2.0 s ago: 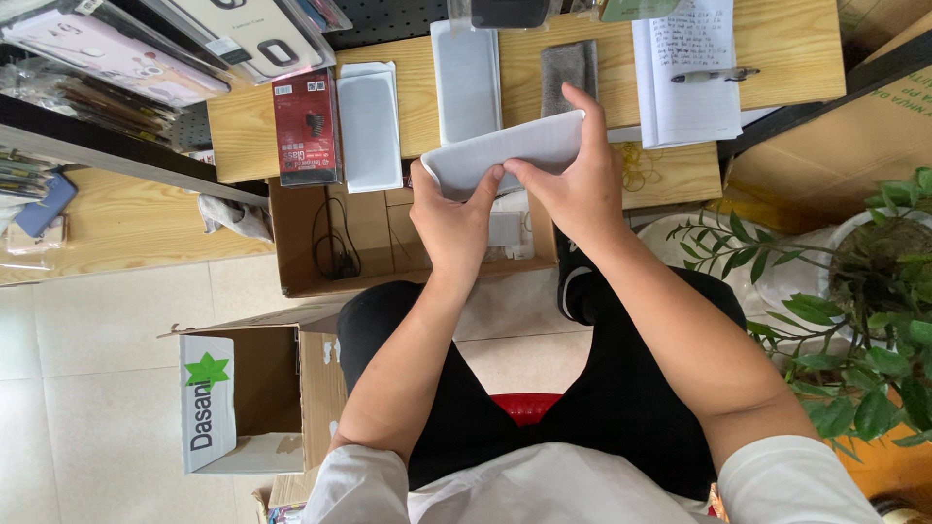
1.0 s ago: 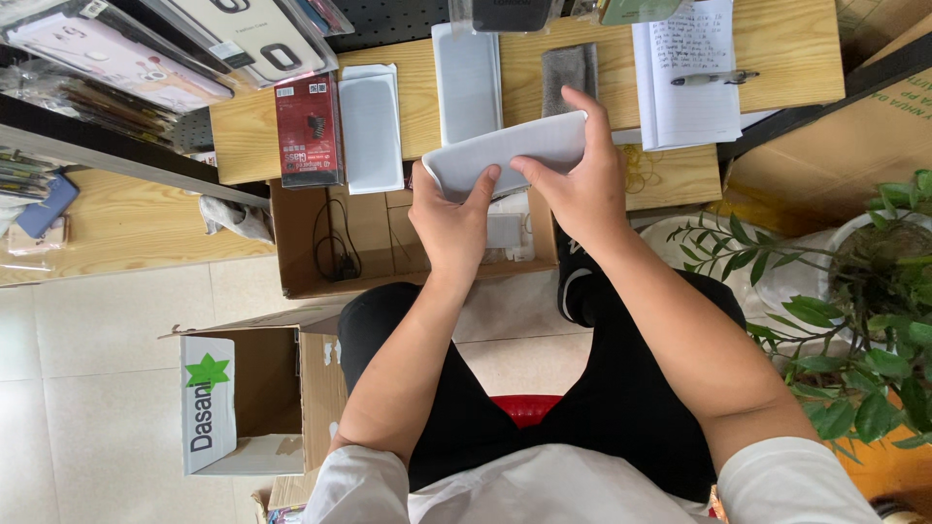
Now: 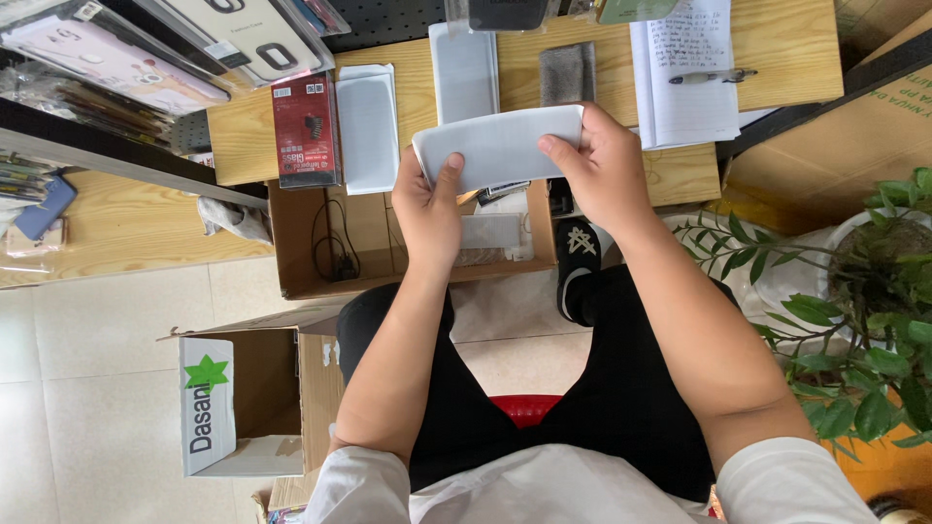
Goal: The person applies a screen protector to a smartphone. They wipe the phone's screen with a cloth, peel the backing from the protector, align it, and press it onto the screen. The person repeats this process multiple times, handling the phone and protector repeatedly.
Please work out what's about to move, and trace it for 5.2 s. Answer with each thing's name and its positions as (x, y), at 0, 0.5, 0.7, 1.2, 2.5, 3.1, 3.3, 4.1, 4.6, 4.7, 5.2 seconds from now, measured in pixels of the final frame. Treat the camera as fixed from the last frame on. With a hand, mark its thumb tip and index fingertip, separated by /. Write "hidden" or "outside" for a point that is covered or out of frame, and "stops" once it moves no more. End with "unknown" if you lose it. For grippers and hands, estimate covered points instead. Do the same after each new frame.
white sleeved screen protector: (499, 147) (498, 149) (502, 151) (516, 155) (493, 148) (517, 158) (516, 170) (500, 168) (501, 160) (502, 160) (510, 176)
left hand: (450, 156)/(446, 151) (456, 153)/(451, 149) (444, 153)/(444, 145) (513, 188)/(478, 134) (451, 156)/(427, 145) (495, 172)/(474, 159) (492, 172)/(470, 173) (470, 169)/(448, 177) (470, 165)/(458, 163) (474, 163)/(458, 162) (493, 171)/(460, 185)
right hand: (546, 143)/(551, 121) (544, 138)/(546, 110) (556, 130)/(562, 88) (569, 126)/(562, 103) (536, 144)/(546, 140) (508, 163)/(576, 112) (506, 164)/(575, 135) (530, 158)/(540, 155) (538, 144)/(546, 145) (538, 143)/(551, 142) (517, 166)/(572, 148)

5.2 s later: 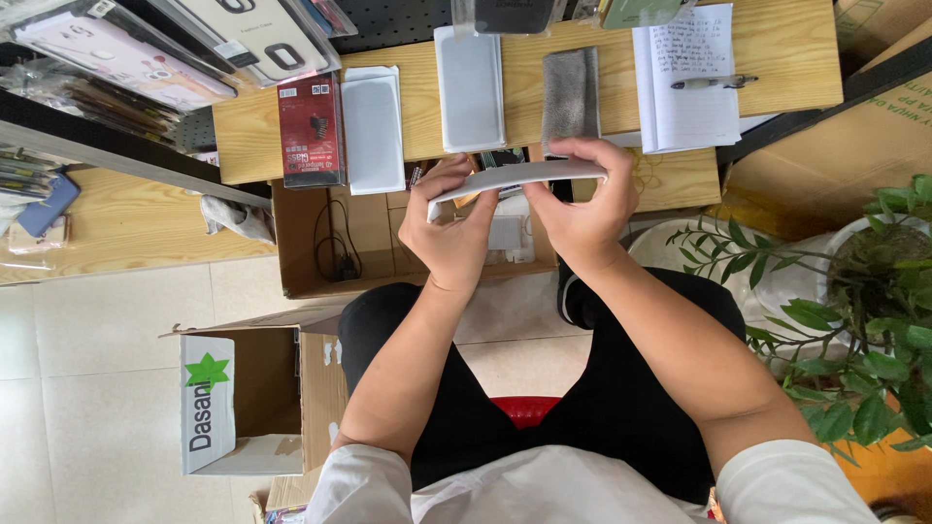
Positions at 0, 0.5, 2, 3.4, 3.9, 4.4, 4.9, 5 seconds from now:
white sleeved screen protector: (515, 176) (501, 156) (446, 112) (453, 64) stops
white paper sleeve: (373, 132) (373, 132) (373, 132) (370, 135) (375, 131) (402, 124) (487, 132) (483, 143)
left hand: (499, 171)/(466, 185) (479, 166)/(461, 165) (415, 146)/(405, 134) (388, 169)/(400, 193) (393, 172)/(395, 185) (433, 165)/(415, 170) (486, 177)/(470, 179) (458, 157)/(461, 155)
right hand: (522, 167)/(577, 149) (544, 153)/(566, 141) (487, 157)/(473, 135) (503, 173)/(503, 178) (550, 141)/(552, 118) (549, 136)/(549, 129) (499, 158)/(496, 164) (495, 171)/(489, 174)

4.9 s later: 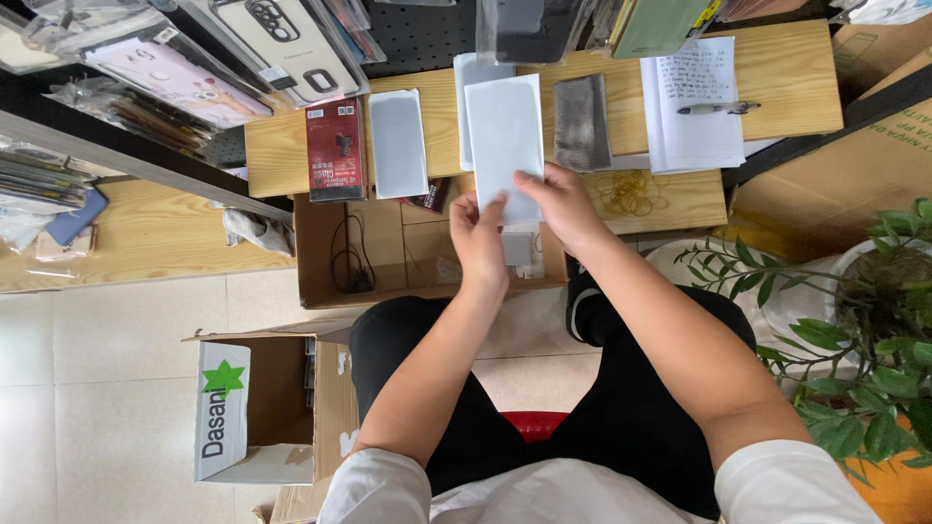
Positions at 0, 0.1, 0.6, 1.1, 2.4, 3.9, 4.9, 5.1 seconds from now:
white paper sleeve: (507, 150) (503, 160) (473, 196) (489, 196) (545, 254) (567, 308) (560, 296) (555, 299)
black glass screen protector: hidden hidden hidden (477, 124) (565, 186) (643, 170) (582, 223) (569, 243)
left hand: (503, 193)/(486, 195) (477, 174)/(479, 172) (419, 156)/(478, 115) (440, 152)/(528, 162) (558, 205)/(580, 216) (575, 241)/(591, 260) (556, 200)/(614, 221) (544, 197)/(602, 212)
right hand: (515, 175)/(512, 181) (512, 187)/(506, 190) (488, 225)/(495, 269) (489, 235)/(490, 243) (572, 179)/(573, 185) (741, 84)/(673, 87) (623, 136)/(572, 141) (609, 148)/(555, 150)

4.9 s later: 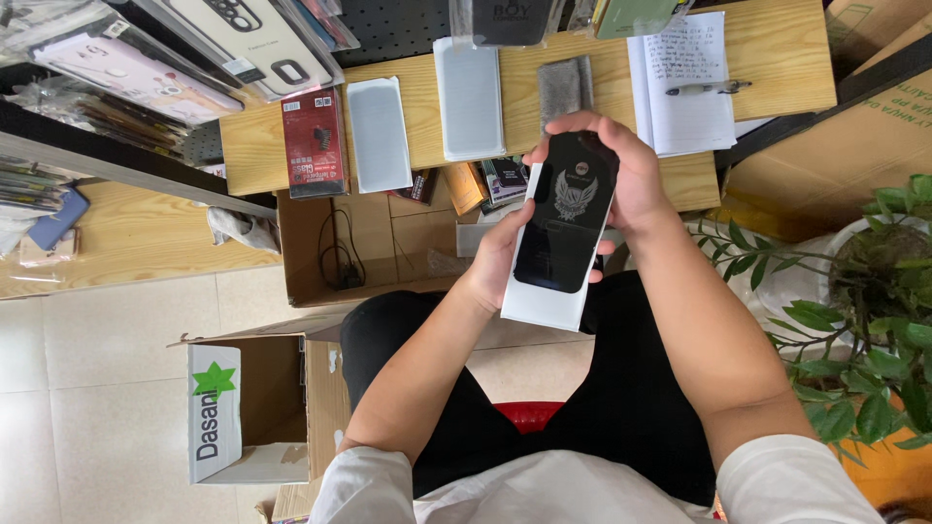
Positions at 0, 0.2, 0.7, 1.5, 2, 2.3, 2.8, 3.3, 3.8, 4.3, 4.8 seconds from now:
white paper sleeve: (545, 288) (540, 291) (515, 268) (469, 255) (422, 241) (428, 245) (476, 269) (434, 255) (471, 276) (479, 274) (481, 271)
black glass screen protector: (565, 213) (553, 233) (522, 211) (481, 193) (426, 174) (435, 177) (502, 215) (447, 180) (484, 199) (506, 216) (505, 213)
left hand: (537, 189)/(598, 209) (526, 186)/(587, 200) (481, 183)/(553, 184) (441, 174)/(501, 159) (376, 157)/(447, 134) (382, 155)/(456, 136) (474, 183)/(527, 190) (403, 152)/(477, 140) (434, 155)/(506, 156) (479, 179)/(529, 180) (474, 177)/(524, 162)
right hand: (604, 120)/(554, 127) (590, 134)/(536, 137) (570, 174)/(542, 108) (500, 245)/(466, 192) (456, 297)/(426, 252) (459, 296)/(428, 250) (539, 198)/(515, 134) (458, 313)/(422, 261) (481, 253)/(450, 201) (523, 207)/(514, 135) (516, 194)/(508, 134)

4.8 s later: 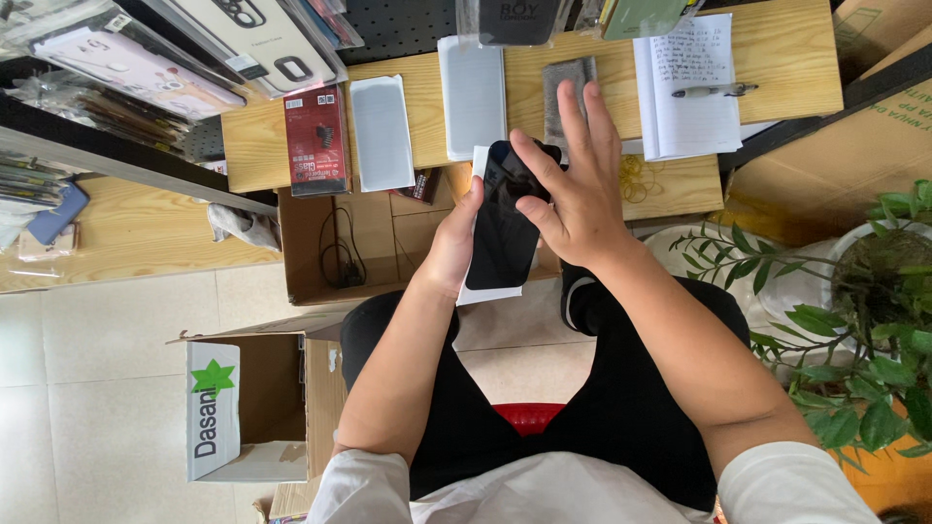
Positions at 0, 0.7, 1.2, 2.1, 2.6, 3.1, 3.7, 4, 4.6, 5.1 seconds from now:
white paper sleeve: (485, 274) (483, 270) (479, 271) (425, 242) (469, 264) (437, 252) (419, 243) (423, 248) (437, 254) (470, 264)
black glass screen protector: (510, 215) (499, 206) (496, 204) (433, 176) (475, 191) (446, 181) (425, 172) (416, 171) (434, 176) (480, 196)
left hand: (480, 179)/(530, 164) (460, 174)/(521, 170) (457, 158)/(519, 159) (384, 147)/(456, 132) (430, 162)/(491, 149) (398, 150)/(474, 142) (374, 149)/(445, 127) (367, 146)/(432, 127) (385, 151)/(462, 135) (439, 161)/(500, 162)
right hand: (522, 197)/(515, 136) (521, 195)/(530, 126) (477, 244)/(462, 183) (451, 316)/(417, 264) (491, 225)/(475, 159) (453, 294)/(425, 244) (458, 305)/(428, 260) (480, 290)/(451, 239) (494, 265)/(463, 211) (527, 217)/(500, 158)

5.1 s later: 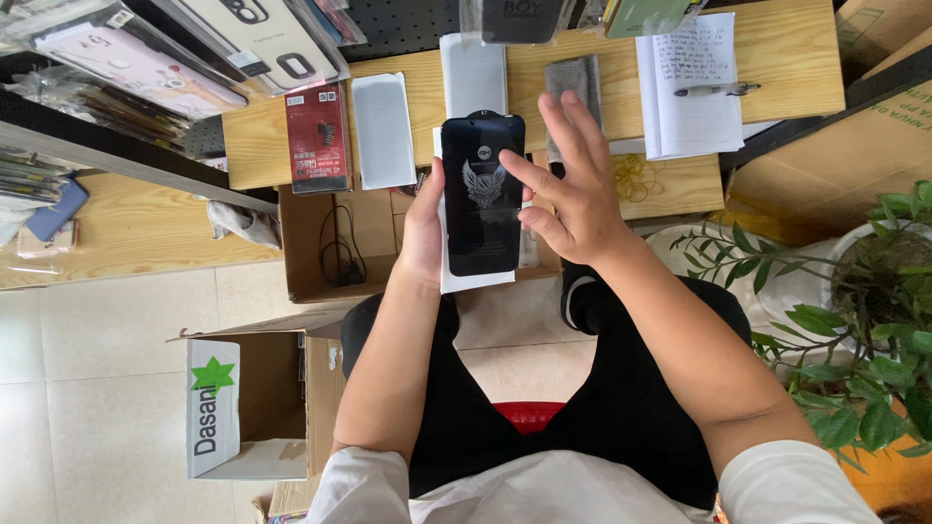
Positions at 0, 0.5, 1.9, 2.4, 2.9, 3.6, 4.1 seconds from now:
white paper sleeve: (472, 262) (472, 265) (478, 217) (478, 218) (479, 216) (489, 215) (488, 201)
black glass screen protector: (482, 194) (488, 198) (503, 203) (504, 204) (502, 204) (508, 201) (537, 191)
left hand: (441, 158)/(502, 160) (445, 164)/(514, 159) (492, 177)/(514, 145) (503, 173)/(519, 140) (495, 169)/(521, 150) (510, 179)/(524, 153) (488, 179)/(494, 152)
right hand: (529, 215)/(502, 156) (532, 191)/(526, 129) (524, 195)/(519, 130) (525, 190)/(521, 125) (511, 200)/(525, 124) (496, 217)/(521, 120) (552, 178)/(544, 103)

